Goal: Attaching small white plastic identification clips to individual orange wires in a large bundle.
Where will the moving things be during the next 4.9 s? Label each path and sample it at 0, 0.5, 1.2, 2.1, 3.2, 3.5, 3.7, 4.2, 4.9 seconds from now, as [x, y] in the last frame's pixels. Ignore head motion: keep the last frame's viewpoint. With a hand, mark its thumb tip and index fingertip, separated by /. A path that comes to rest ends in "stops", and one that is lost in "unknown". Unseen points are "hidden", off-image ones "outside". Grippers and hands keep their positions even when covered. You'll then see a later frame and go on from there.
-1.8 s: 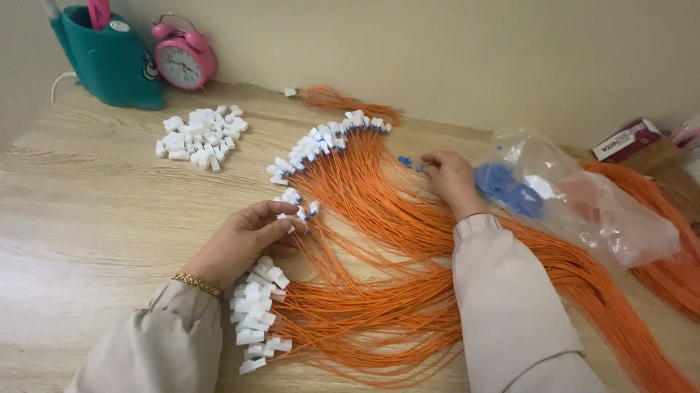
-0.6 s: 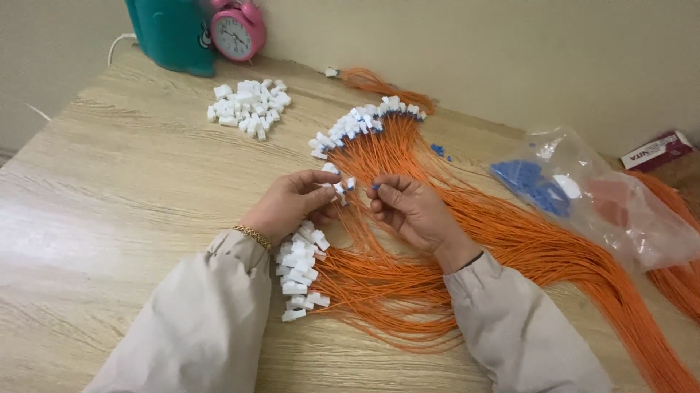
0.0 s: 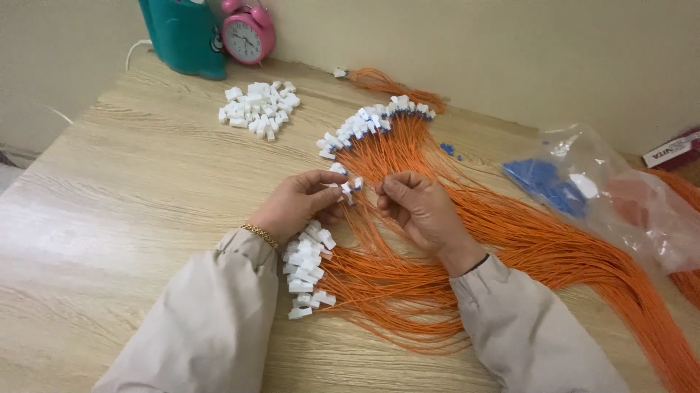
small blue clip: [382, 186] [352, 202] [342, 202] [345, 203] [341, 206] [343, 201] [342, 204] hidden hidden
left hand: [342, 193]/[347, 180] [339, 187]/[346, 179] [346, 190]/[348, 183] [344, 191]/[348, 183] [338, 187]/[342, 181] [339, 184]/[342, 180] [340, 186]/[343, 182] [338, 187]/[341, 182] [344, 194]/[334, 193]
right hand: [388, 184]/[385, 183] [360, 205]/[357, 202] [347, 205]/[343, 199] [347, 205]/[345, 190] [343, 201]/[341, 189] [345, 201]/[343, 187] [341, 200]/[336, 187] [343, 197]/[338, 183] [325, 249]/[333, 245]

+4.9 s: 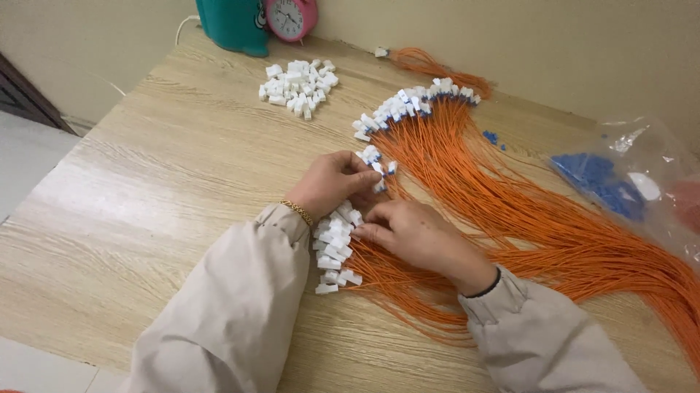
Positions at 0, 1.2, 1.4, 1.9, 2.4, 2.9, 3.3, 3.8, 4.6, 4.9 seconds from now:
small blue clip: hidden hidden hidden hidden [501, 148] [501, 147] [461, 162] [388, 191] stops
left hand: [380, 176]/[369, 175] [380, 148]/[394, 180] [375, 149]/[393, 186] [382, 182]/[379, 185] [378, 178]/[386, 173] [380, 187]/[390, 176] [372, 183]/[384, 178] [379, 182]/[386, 174] stops
right hand: [357, 230]/[365, 227] [373, 229]/[382, 221] [373, 223]/[379, 210] [377, 215]/[380, 210] [511, 151]/[509, 144] [503, 145]/[503, 139] [475, 143]/[471, 143] [390, 191]/[386, 183] stops

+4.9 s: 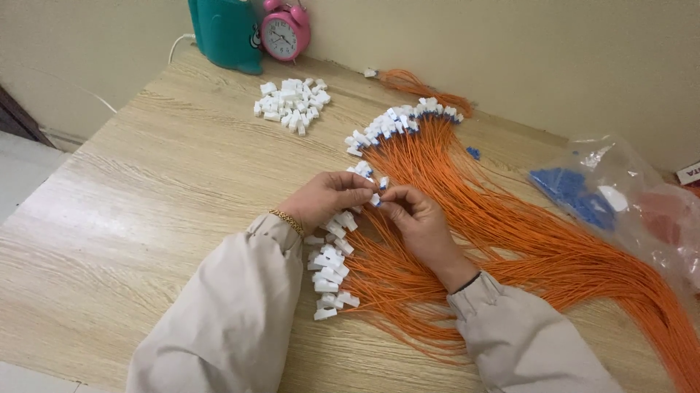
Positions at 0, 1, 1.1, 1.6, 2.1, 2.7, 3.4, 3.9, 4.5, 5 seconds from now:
left hand: [374, 196]/[376, 189] [372, 199]/[375, 190] [372, 198]/[377, 191] [374, 200]/[378, 191] [369, 191]/[375, 184] [367, 179]/[373, 186] [368, 189]/[368, 197] [361, 196]/[368, 188] stops
right hand: [382, 203]/[381, 198] [377, 202]/[372, 198] [379, 202]/[372, 196] [376, 204]/[371, 198] [373, 200]/[371, 193] [367, 212]/[381, 210] [374, 207]/[374, 217] [449, 165]/[440, 153] [477, 158]/[480, 158] [485, 151]/[487, 151]

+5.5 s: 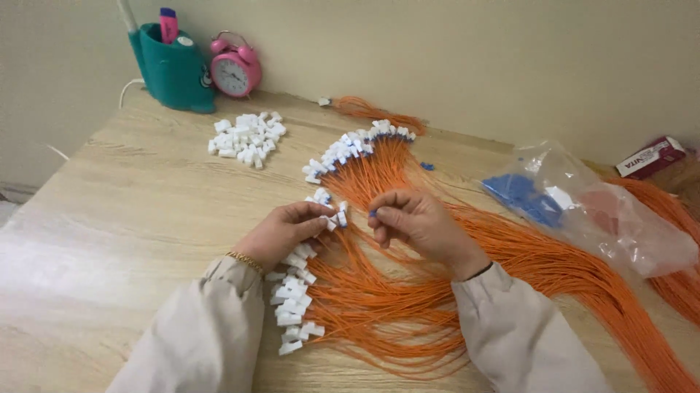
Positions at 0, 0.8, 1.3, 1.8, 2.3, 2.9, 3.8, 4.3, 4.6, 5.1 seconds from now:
small blue clip: [373, 214] [354, 230] [347, 226] [338, 230] stops
right hand: [379, 213]/[373, 206] [357, 233]/[350, 225] [351, 231]/[352, 225] [344, 234]/[339, 230] [336, 237]/[329, 231] [337, 236]/[334, 220] stops

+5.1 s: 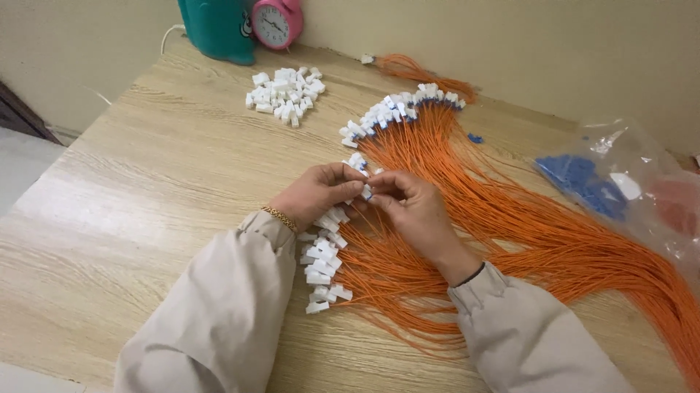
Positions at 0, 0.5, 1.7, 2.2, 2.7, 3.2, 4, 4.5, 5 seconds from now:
small blue clip: hidden hidden [481, 140] [451, 150] [409, 165] [385, 183] [366, 194] stops
right hand: [370, 199]/[368, 182] [365, 197]/[361, 179] [487, 141]/[490, 132] [489, 139]/[489, 137] [415, 162]/[409, 169] [391, 183]/[386, 185] [367, 201]/[361, 196] [374, 200]/[370, 193] [370, 199]/[369, 181]

